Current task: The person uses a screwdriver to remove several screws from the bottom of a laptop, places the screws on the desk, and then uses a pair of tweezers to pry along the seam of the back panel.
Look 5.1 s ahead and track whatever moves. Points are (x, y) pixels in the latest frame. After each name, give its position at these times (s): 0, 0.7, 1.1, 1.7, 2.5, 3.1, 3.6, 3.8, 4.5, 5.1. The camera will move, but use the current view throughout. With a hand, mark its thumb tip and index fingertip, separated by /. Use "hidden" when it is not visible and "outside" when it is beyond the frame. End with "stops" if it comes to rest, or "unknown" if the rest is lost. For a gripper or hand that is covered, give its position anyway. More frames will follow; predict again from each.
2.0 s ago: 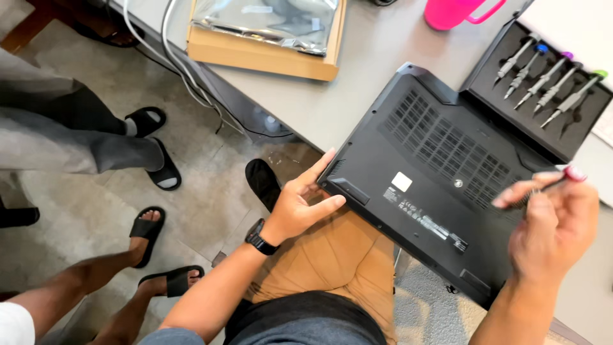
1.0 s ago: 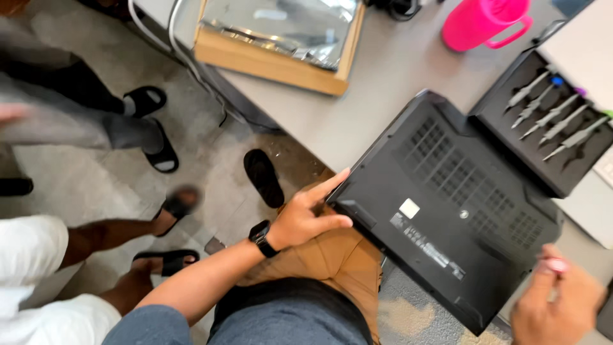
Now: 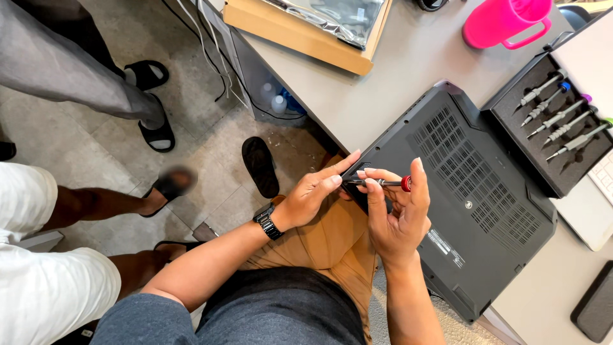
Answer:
red-capped precision screwdriver: (381, 182) (361, 179) (363, 177) (374, 181) (377, 182) (368, 177) (370, 173) (377, 175) (386, 199) (365, 198)
left hand: (339, 177)/(357, 154) (338, 178)/(351, 159) (346, 186)/(350, 161) (352, 190)/(354, 172) (352, 189)/(355, 174) (350, 189)/(354, 174) (354, 186)/(358, 176) (355, 186)/(358, 178) (352, 191)/(355, 167) (350, 190)/(355, 170)
right hand: (372, 182)/(421, 158) (354, 186)/(363, 174) (360, 182)/(367, 165) (365, 182)/(368, 163) (369, 182)/(370, 162) (364, 184)/(367, 171) (369, 183)/(374, 166) (373, 179)/(384, 151) (375, 184)/(373, 169) (355, 189)/(354, 184)

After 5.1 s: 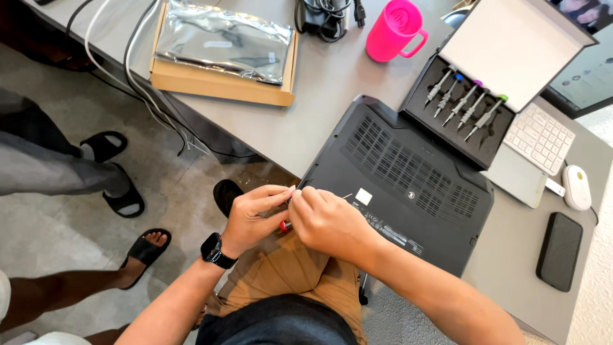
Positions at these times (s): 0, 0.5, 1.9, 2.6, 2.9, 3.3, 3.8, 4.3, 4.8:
red-capped precision screwdriver: (308, 215) (307, 215) (308, 215) (323, 102) (324, 96) (361, 142) (337, 153) (326, 160) (325, 155)
left hand: (296, 211)/(295, 192) (294, 209)/(293, 192) (293, 211)/(292, 200) (298, 163)/(297, 158) (296, 168)/(297, 162) (315, 184)/(314, 162) (315, 184)/(314, 164) (313, 183)/(313, 164) (325, 161)/(331, 154)
right hand: (298, 208)/(296, 205) (296, 210)/(301, 209) (304, 208)/(298, 192) (312, 108)/(321, 108) (316, 100)/(327, 103) (358, 143)/(374, 112) (339, 152)/(361, 117) (315, 164)/(323, 135) (326, 154)/(322, 142)

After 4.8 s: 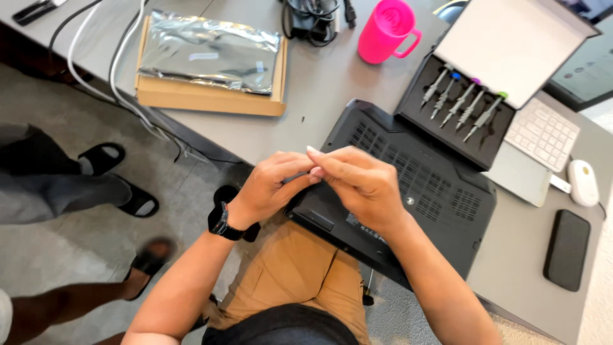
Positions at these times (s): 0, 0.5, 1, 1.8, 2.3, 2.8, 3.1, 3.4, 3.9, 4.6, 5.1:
red-capped precision screwdriver: (313, 171) (318, 166) (322, 161) (313, 161) (324, 155) (328, 171) (393, 103) (361, 122) (349, 126) (344, 132) (342, 132)
left hand: (316, 174)/(321, 166) (315, 194)/(310, 171) (315, 192)/(310, 170) (311, 195)/(305, 172) (312, 195)/(306, 172) (311, 204)/(304, 173) (311, 187)/(305, 163) (322, 178)/(317, 155) (322, 202)/(316, 155) stops
right hand: (315, 169)/(309, 158) (317, 167)/(314, 149) (319, 162)/(315, 135) (311, 166)/(314, 138) (325, 159)/(334, 120) (312, 179)/(314, 177) (377, 111)/(371, 98) (356, 124)/(378, 90) (348, 124)/(372, 90) (330, 138)/(344, 107) (336, 128)/(339, 112)

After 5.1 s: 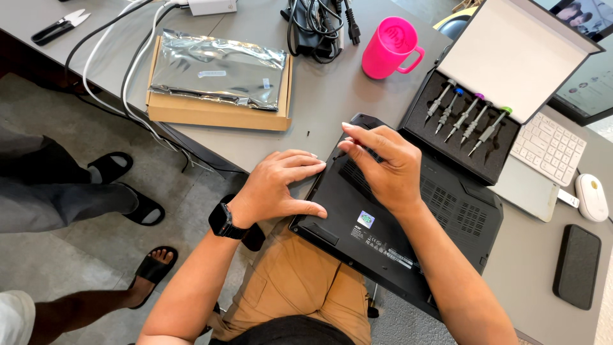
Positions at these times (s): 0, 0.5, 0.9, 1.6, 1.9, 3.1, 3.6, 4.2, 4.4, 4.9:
red-capped precision screwdriver: (349, 147) (347, 147) (351, 145) (351, 138) (354, 139) (349, 137) (352, 131) (389, 94) (388, 96) (384, 103)
left hand: (327, 216)/(323, 169) (330, 194)/(327, 162) (351, 153)/(349, 148) (347, 170)/(332, 150) (325, 153)/(318, 158) (332, 154)/(342, 145) (339, 160)/(338, 154) (337, 161)/(336, 155) (338, 157)/(337, 152) (339, 134)/(342, 125)
right hand: (343, 142)/(346, 127) (342, 145)/(343, 127) (347, 142)/(349, 121) (348, 138)/(351, 113) (344, 144)/(349, 114) (346, 139)/(347, 113) (355, 137)/(365, 96) (389, 92)/(411, 56) (386, 94)/(408, 59) (377, 98)/(393, 70)

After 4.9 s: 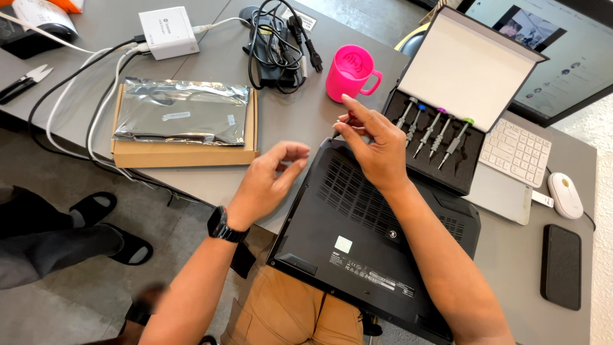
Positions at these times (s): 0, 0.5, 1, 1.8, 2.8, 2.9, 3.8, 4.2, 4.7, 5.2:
red-capped precision screwdriver: (344, 128) (349, 125) (343, 123) (340, 128) (342, 126) (344, 120) (440, 154) (441, 177) (439, 168) (438, 165)
left hand: (305, 162)/(308, 152) (347, 133)/(343, 132) (338, 143)/(329, 129) (337, 161)/(330, 137) (337, 159)/(332, 137) (337, 160)/(333, 136) (338, 168)/(330, 138) (338, 174)/(337, 142) stops
right hand: (338, 125)/(347, 97) (341, 117)/(344, 99) (334, 120)/(342, 95) (338, 118)/(341, 96) (339, 118)/(345, 93) (349, 116)/(349, 85) (442, 152)/(480, 121) (442, 178)/(484, 159) (438, 168)/(471, 144) (438, 166)/(458, 137)

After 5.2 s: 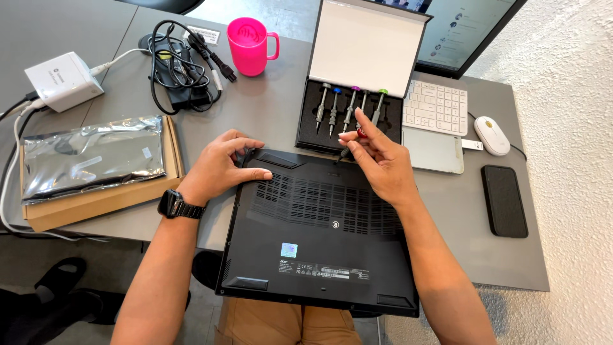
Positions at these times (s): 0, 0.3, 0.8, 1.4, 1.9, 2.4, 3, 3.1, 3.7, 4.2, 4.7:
red-capped precision screwdriver: (351, 145) (348, 147) (346, 147) (346, 148) (345, 147) (346, 146) (348, 144) (347, 146) (359, 140) (441, 166) (444, 167)
left hand: (269, 177)/(261, 146) (270, 178)/(261, 147) (338, 166)/(337, 154) (312, 229)/(308, 185) (312, 228)/(307, 185) (309, 231)/(305, 191) (324, 239)/(324, 194) (334, 248)/(334, 197) (337, 248)/(337, 197) (343, 261)/(348, 196) (370, 266)/(377, 206)
right hand: (352, 146)/(359, 113) (341, 149)/(344, 129) (341, 146)/(343, 124) (343, 147)/(344, 127) (340, 147)/(342, 123) (345, 145)/(347, 118) (346, 144)/(348, 117) (338, 149)/(344, 121) (359, 144)/(370, 108) (440, 165)/(473, 139) (441, 168)/(472, 143)

